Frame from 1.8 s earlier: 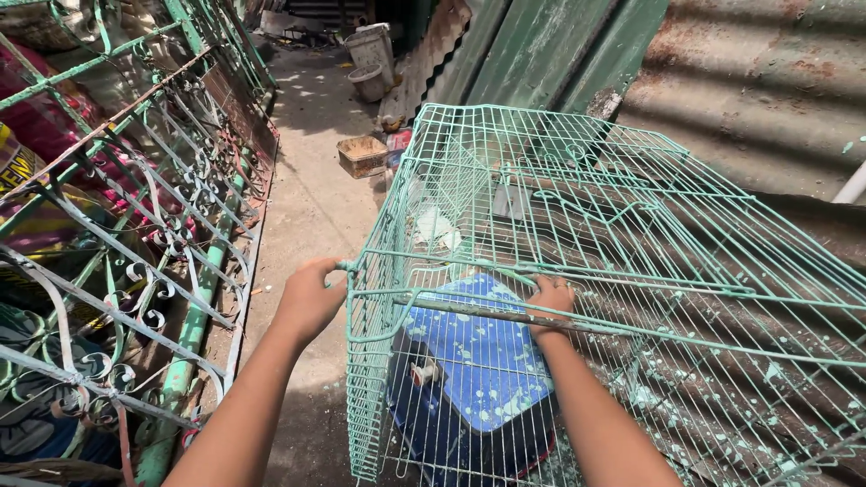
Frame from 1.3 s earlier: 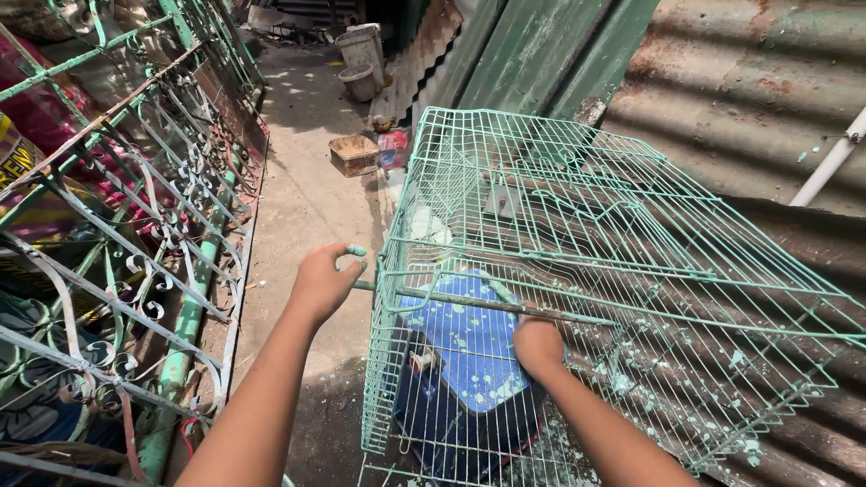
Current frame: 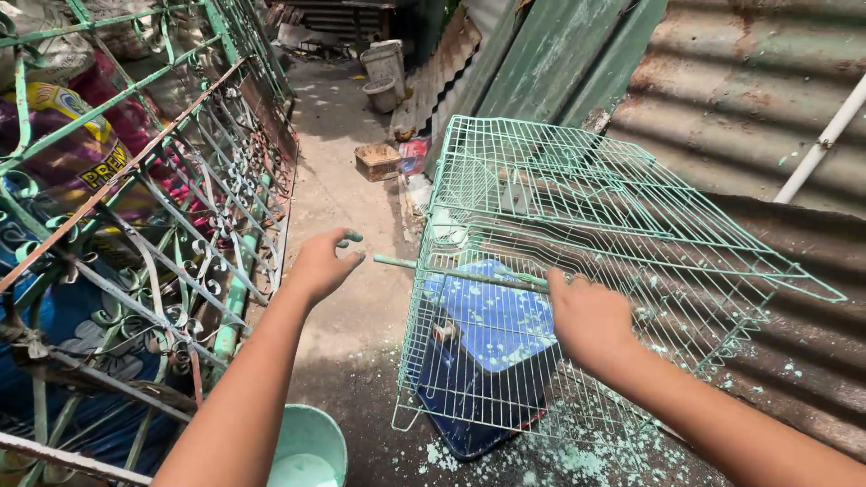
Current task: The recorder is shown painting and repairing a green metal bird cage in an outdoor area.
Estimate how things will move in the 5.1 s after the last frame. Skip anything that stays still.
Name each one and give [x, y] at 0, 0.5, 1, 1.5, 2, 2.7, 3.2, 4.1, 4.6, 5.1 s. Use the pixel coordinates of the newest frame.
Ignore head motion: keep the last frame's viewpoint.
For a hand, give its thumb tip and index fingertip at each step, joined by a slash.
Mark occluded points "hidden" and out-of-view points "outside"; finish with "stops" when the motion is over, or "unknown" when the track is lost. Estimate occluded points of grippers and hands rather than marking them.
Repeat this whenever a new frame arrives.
paint-covered toothbrush: [528, 280] [518, 243] [515, 247] [518, 250] [528, 254] [530, 256] [498, 265] [495, 323] [335, 396] hidden
left hand: [360, 258]/[356, 239] [374, 252]/[370, 235] [374, 257]/[369, 241] [377, 259]/[370, 244] [376, 259]/[371, 243] [379, 254]/[372, 239] [378, 243]/[372, 225] [353, 257]/[348, 233] [293, 379]/[297, 352] [254, 450]/[235, 446]
right hand: [570, 308]/[563, 287] [545, 256]/[547, 254] [537, 254]/[535, 254] [546, 248]/[550, 250] [551, 251]/[559, 262] [558, 266]/[558, 269] [525, 284]/[535, 283] [548, 322]/[559, 327] [384, 399]/[395, 386] [305, 455]/[306, 452]

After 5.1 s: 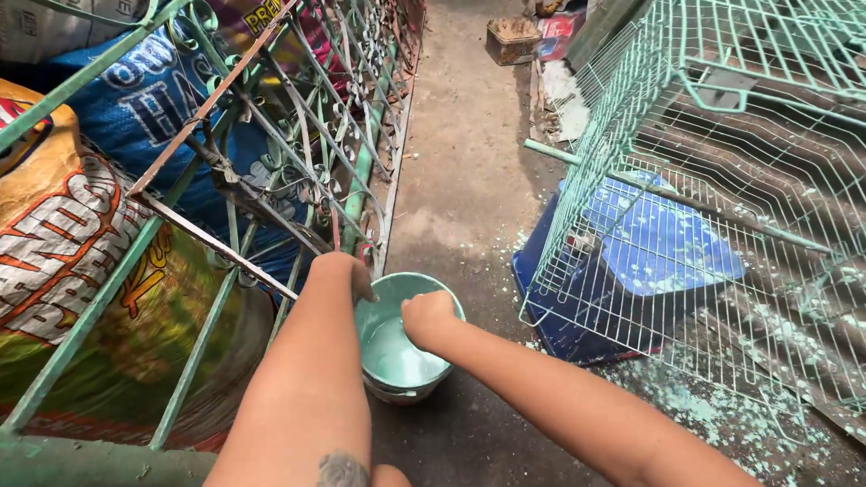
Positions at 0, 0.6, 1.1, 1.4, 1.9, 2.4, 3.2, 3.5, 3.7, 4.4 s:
paint-covered toothbrush: hidden hidden hidden [467, 277] [471, 266] [476, 269] [707, 336] [836, 319] [859, 282] [726, 135]
bucket of mint green paint: [403, 338] [406, 335] [433, 276] [438, 267] [438, 258] [435, 264] [392, 231] stops
left hand: [374, 302]/[356, 293] [386, 299]/[369, 282] [405, 251]/[389, 244] [408, 241]/[382, 246] [417, 252]/[393, 260] [442, 205]/[401, 194] [526, 168]/[487, 156] [534, 180]/[508, 156] [540, 150]/[519, 124] [571, 72]/[565, 55]
right hand: [418, 320]/[417, 317] [427, 336]/[425, 337] [469, 314]/[466, 304] [491, 317]/[486, 290] [495, 292]/[493, 281] [506, 309]/[496, 276] [826, 410]/[798, 352] outside outside [755, 175]/[758, 173]

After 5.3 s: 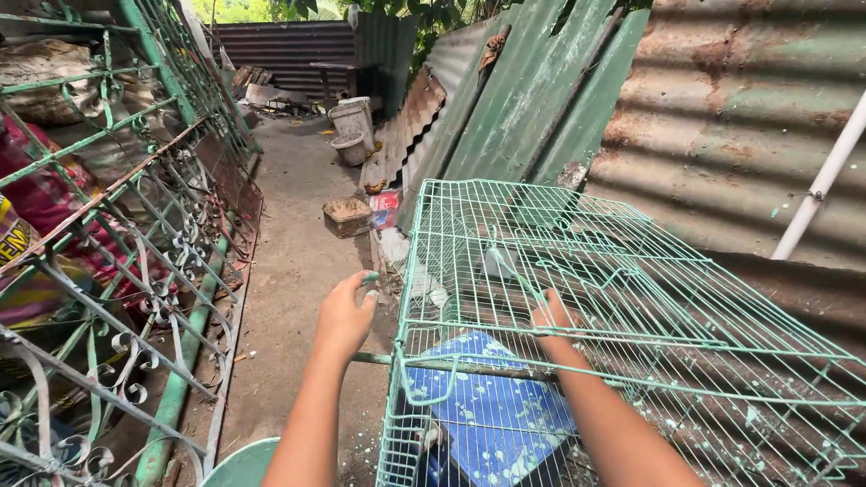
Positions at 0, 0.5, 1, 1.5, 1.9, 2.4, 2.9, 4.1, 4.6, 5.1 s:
green wire bird cage: [555, 331] [555, 331] [555, 331] [555, 331] [555, 331] [550, 339] [548, 339] [535, 336] [530, 340] [527, 341]
paint-covered toothbrush: [518, 276] [521, 284] [514, 294] [515, 290] [508, 296] [517, 277] [508, 274] [502, 288] [510, 283] [509, 277]

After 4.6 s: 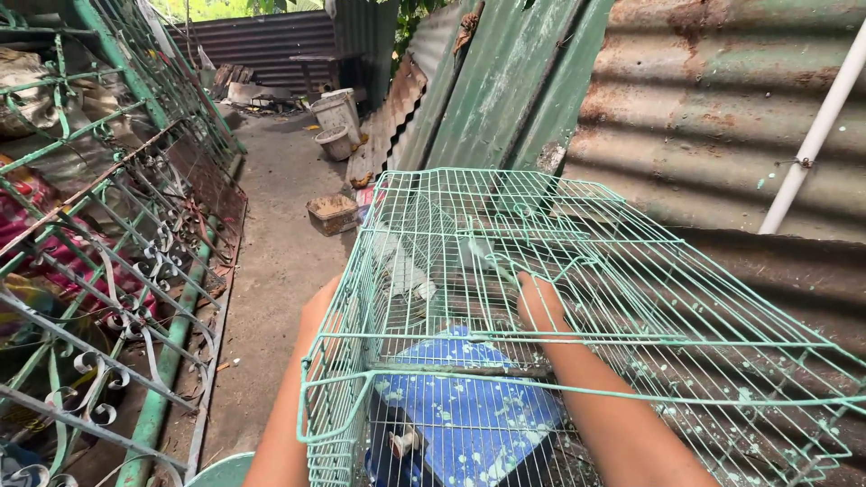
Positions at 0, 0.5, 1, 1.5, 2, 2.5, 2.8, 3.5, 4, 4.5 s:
green wire bird cage: [514, 327] [511, 328] [509, 322] [517, 325] [531, 330] [531, 330] [531, 330] [531, 330] [531, 330] [545, 328]
paint-covered toothbrush: [497, 268] [495, 262] [502, 258] [499, 255] [495, 253] [498, 272] [509, 271] [506, 253] [518, 260] [511, 262]
left hand: [356, 294]/[352, 276] [354, 295]/[351, 275] [349, 298]/[344, 278] [349, 301]/[343, 281] [324, 291]/[320, 271] [477, 309]/[446, 246] [480, 417]/[445, 252] [490, 375]/[450, 239] outside/[535, 474] [502, 389]/[498, 362]
right hand: [528, 290]/[521, 276] [521, 285]/[515, 275] [524, 285]/[519, 270] [521, 287]/[517, 273] [519, 286]/[516, 271] [513, 297]/[518, 290] [527, 301]/[526, 285] [530, 280]/[527, 270] [537, 291]/[539, 278] [532, 291]/[534, 277]

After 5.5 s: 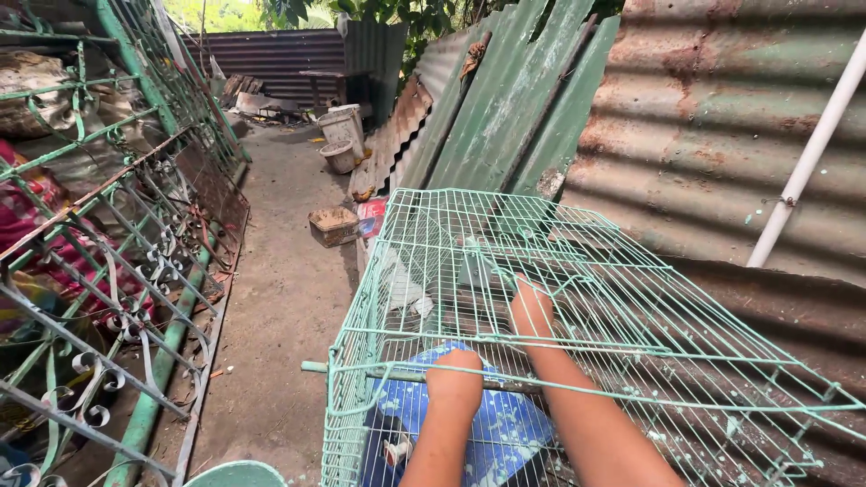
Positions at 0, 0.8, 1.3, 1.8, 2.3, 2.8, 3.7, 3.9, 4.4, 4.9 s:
paint-covered toothbrush: [495, 265] [493, 256] [521, 259] [533, 278] [518, 263] [501, 245] [543, 239] [514, 239] [517, 261] [519, 265]
right hand: [522, 287]/[519, 277] [521, 282]/[518, 269] [540, 288]/[539, 284] [544, 307]/[544, 295] [541, 285]/[537, 273] [519, 279]/[518, 264] [550, 272]/[550, 262] [528, 273]/[528, 258] [538, 280]/[537, 268] [542, 292]/[539, 287]

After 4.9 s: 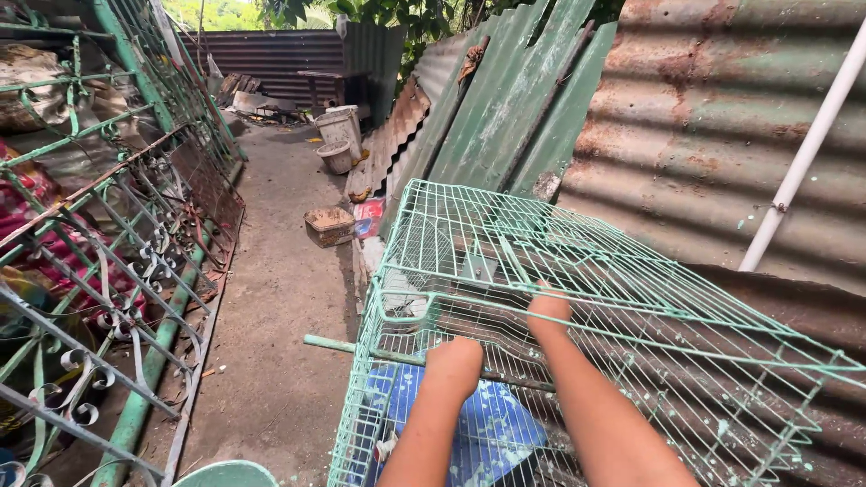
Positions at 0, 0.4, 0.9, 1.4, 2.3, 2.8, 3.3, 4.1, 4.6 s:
green wire bird cage: [528, 338] [529, 341] [534, 342] [533, 344] [521, 338] [506, 336] [515, 336] [505, 337] [507, 340]
paint-covered toothbrush: [517, 266] [517, 268] [530, 288] [540, 292] [544, 273] [533, 243] [545, 237] [527, 235] [522, 235]
right hand: [539, 295]/[537, 289] [537, 294]/[534, 290] [541, 318]/[542, 311] [539, 323]/[548, 319] [548, 314]/[553, 311] [547, 280]/[545, 276] [551, 276]/[550, 271] [537, 277]/[536, 271] [535, 275]/[535, 265]

